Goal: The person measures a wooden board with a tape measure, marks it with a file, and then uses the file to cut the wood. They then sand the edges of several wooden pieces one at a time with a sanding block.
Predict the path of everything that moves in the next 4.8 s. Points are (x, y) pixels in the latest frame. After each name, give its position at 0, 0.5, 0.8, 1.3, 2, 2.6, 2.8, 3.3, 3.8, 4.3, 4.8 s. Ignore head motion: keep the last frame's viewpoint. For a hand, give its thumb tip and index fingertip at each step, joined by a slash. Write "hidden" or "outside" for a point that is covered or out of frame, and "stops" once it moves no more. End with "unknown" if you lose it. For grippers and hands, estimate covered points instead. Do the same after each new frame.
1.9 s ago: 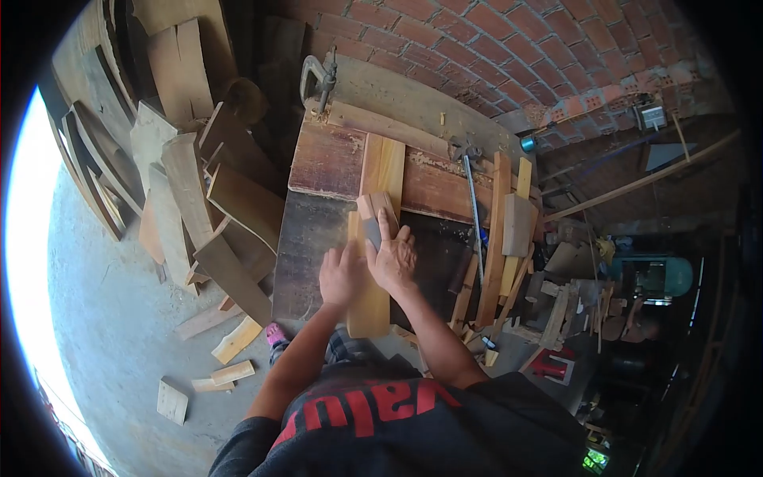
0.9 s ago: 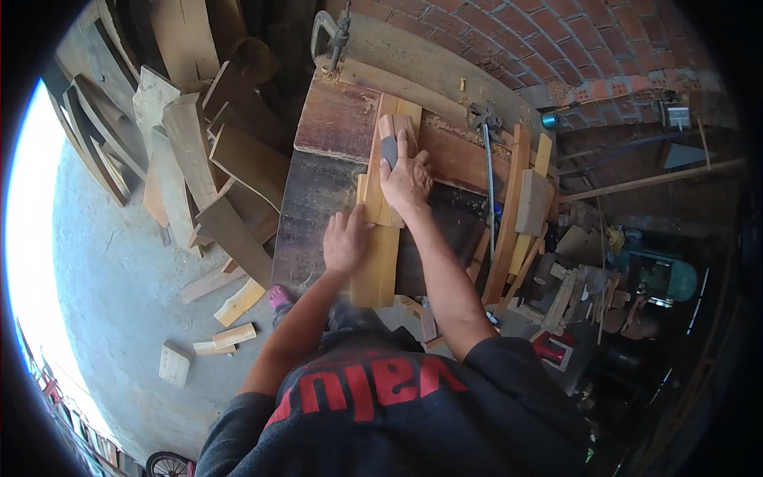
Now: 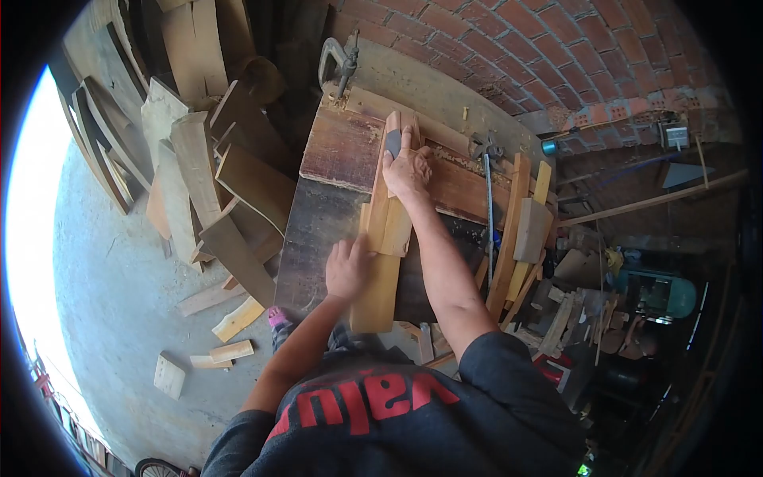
wooden hand plane with grey blade: (401, 147) (401, 146) (402, 226) (403, 223) (394, 154) (397, 124) (397, 152) (397, 130) (447, 272) (448, 279) (448, 280)
left hand: (370, 254)/(362, 234) (371, 255)/(362, 235) (373, 253)/(363, 233) (373, 253)/(364, 233) (372, 254)/(363, 235) (371, 255)/(362, 234) (373, 256)/(364, 236) (374, 254)/(363, 235) (378, 259)/(365, 232) (408, 247)/(398, 215) (407, 238)/(399, 204)
right hand: (387, 158)/(411, 131) (386, 158)/(408, 130) (385, 239)/(409, 206) (387, 237)/(410, 206) (381, 164)/(402, 135) (385, 138)/(402, 109) (387, 163)/(405, 132) (387, 141)/(402, 109) (434, 278)/(460, 256) (436, 282)/(463, 264) (436, 284)/(464, 266)

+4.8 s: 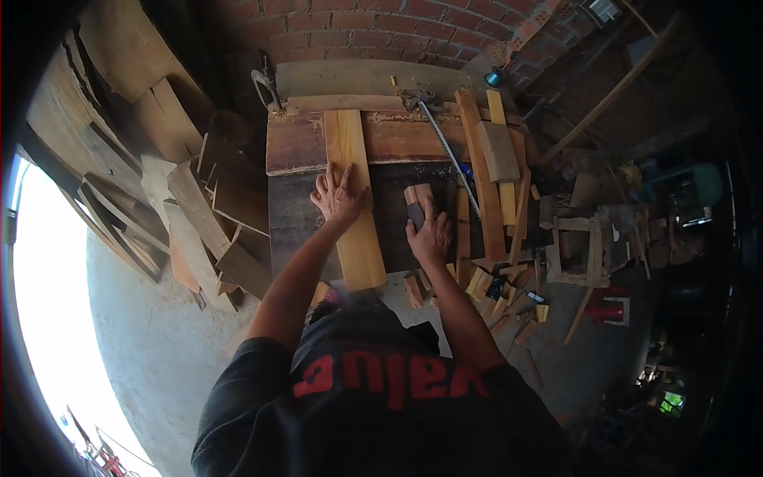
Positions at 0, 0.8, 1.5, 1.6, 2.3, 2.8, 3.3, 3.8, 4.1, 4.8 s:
wooden hand plane with grey blade: (422, 216) (422, 213) (423, 215) (423, 215) (421, 214) (423, 214) (372, 128) (368, 122) (366, 114) (367, 96)
yellow wooden board with a knot hole: (348, 161) (350, 165) (337, 189) (338, 189) (342, 171) (360, 157) stops
left hand: (366, 190)/(348, 165) (345, 130)/(331, 111) (321, 213)/(302, 188) (330, 210)/(309, 183) (359, 199)/(321, 180) (375, 190)/(351, 158) (365, 173)/(349, 153) stops
right hand: (412, 224)/(431, 197) (412, 222)/(431, 196) (410, 221)/(438, 195) (408, 220)/(441, 196) (406, 222)/(439, 206) (412, 220)/(441, 205) (363, 133)/(389, 121) (358, 128)/(379, 116) (356, 121)/(379, 111) (358, 105)/(378, 93)

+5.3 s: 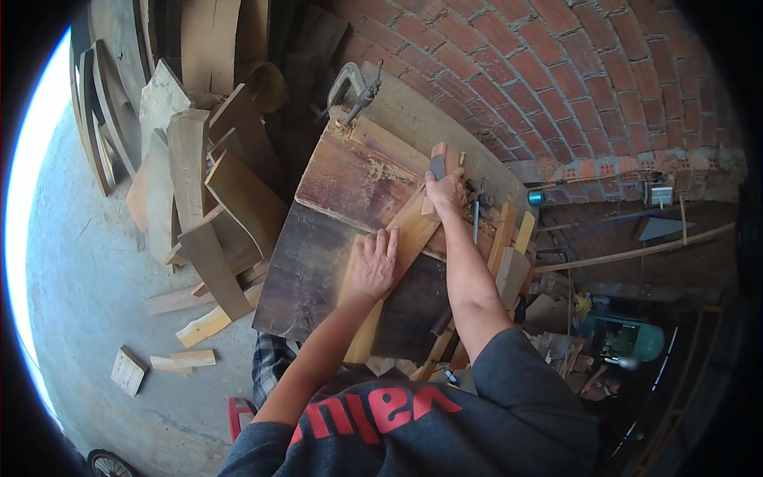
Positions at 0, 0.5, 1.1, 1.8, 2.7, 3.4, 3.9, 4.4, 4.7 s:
wooden hand plane with grey blade: (441, 173) (434, 182) (426, 211) (428, 207) (431, 203) (430, 199) (427, 205) (425, 207) (431, 193)
right hand: (429, 174)/(455, 176) (420, 184)/(446, 185) (410, 215)/(438, 213) (415, 212)/(439, 210) (418, 206)/(443, 206) (417, 201)/(443, 199) (415, 209)/(441, 206) (413, 212)/(438, 207) (419, 195)/(446, 191)

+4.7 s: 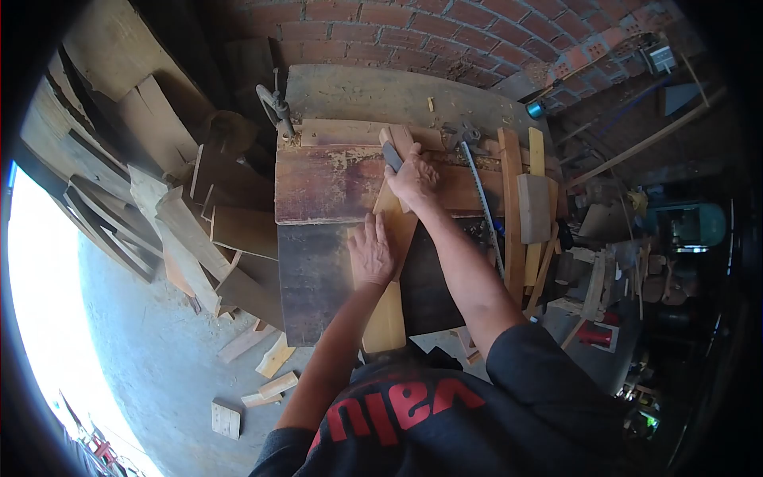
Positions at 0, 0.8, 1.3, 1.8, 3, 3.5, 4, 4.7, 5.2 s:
wooden hand plane with grey blade: (401, 157) (401, 133) (406, 129) (404, 138) (400, 161) (403, 152) (403, 145) (399, 194) (398, 191)
right hand: (389, 165)/(416, 149) (391, 139)/(413, 128) (391, 133)/(419, 123) (392, 145)/(418, 132) (387, 167)/(415, 157) (389, 159)/(418, 149) (389, 151)/(418, 139) (389, 201)/(416, 186) (385, 198)/(414, 181)

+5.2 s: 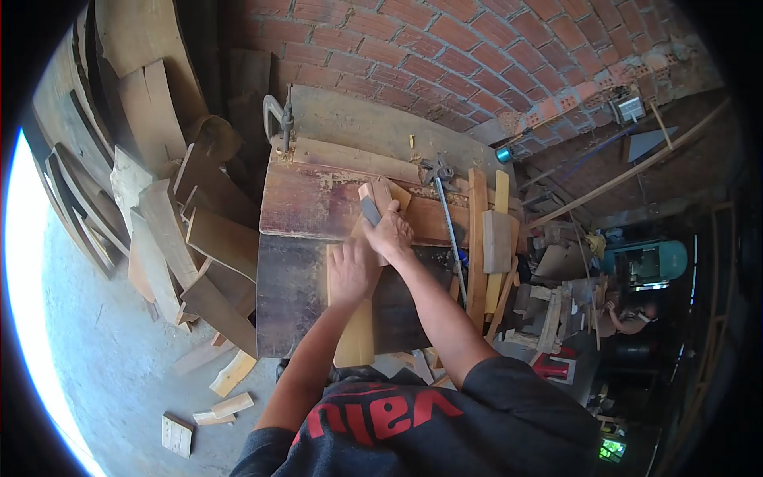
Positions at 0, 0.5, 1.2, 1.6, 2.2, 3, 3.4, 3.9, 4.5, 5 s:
wooden hand plane with grey blade: (378, 215) (380, 218) (385, 180) (426, 237) (426, 272) stops
yellow wooden board with a knot hole: (374, 234) (374, 234) (374, 234) (374, 234) (376, 237) (414, 242) (371, 280) (361, 295) (302, 285) (304, 286)
left hand: (365, 261)/(361, 237) (367, 262)/(362, 239) (363, 261)/(361, 236) (365, 256)/(360, 232) (391, 227)/(366, 197) (419, 200)/(416, 194) (376, 217)/(389, 228) (368, 240)/(371, 249) (276, 232)/(279, 239) (281, 232)/(276, 245)
right hand: (366, 219)/(393, 207) (367, 225)/(394, 214) (374, 185)/(398, 173) (414, 240)/(437, 232) (414, 273)/(437, 270) (413, 273)/(437, 270) stops

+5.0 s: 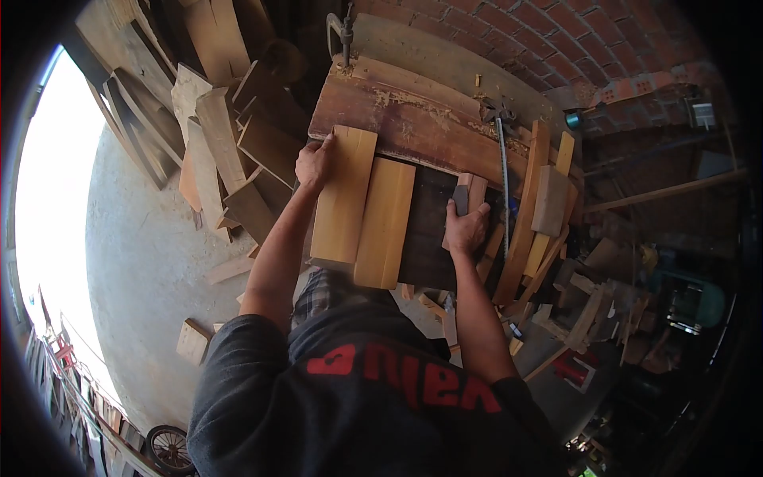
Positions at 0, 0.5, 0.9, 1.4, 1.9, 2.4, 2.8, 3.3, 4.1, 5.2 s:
yellow wooden board with a knot hole: (342, 194) (339, 194) (336, 199) (334, 198) (330, 197) stops
plain yellow wooden board: (384, 223) (384, 223) (384, 223) (384, 223) (384, 223) (384, 223) (384, 223) (384, 223) (386, 229) (418, 155)
left hand: (329, 137)/(322, 151) (326, 173)/(323, 154) (335, 183)/(328, 157) (332, 156)/(322, 143) (327, 130)/(318, 136) (326, 133)/(319, 137) (326, 131)/(319, 134) (328, 128)/(321, 132) (387, 222)/(367, 191) (439, 168)/(431, 138)

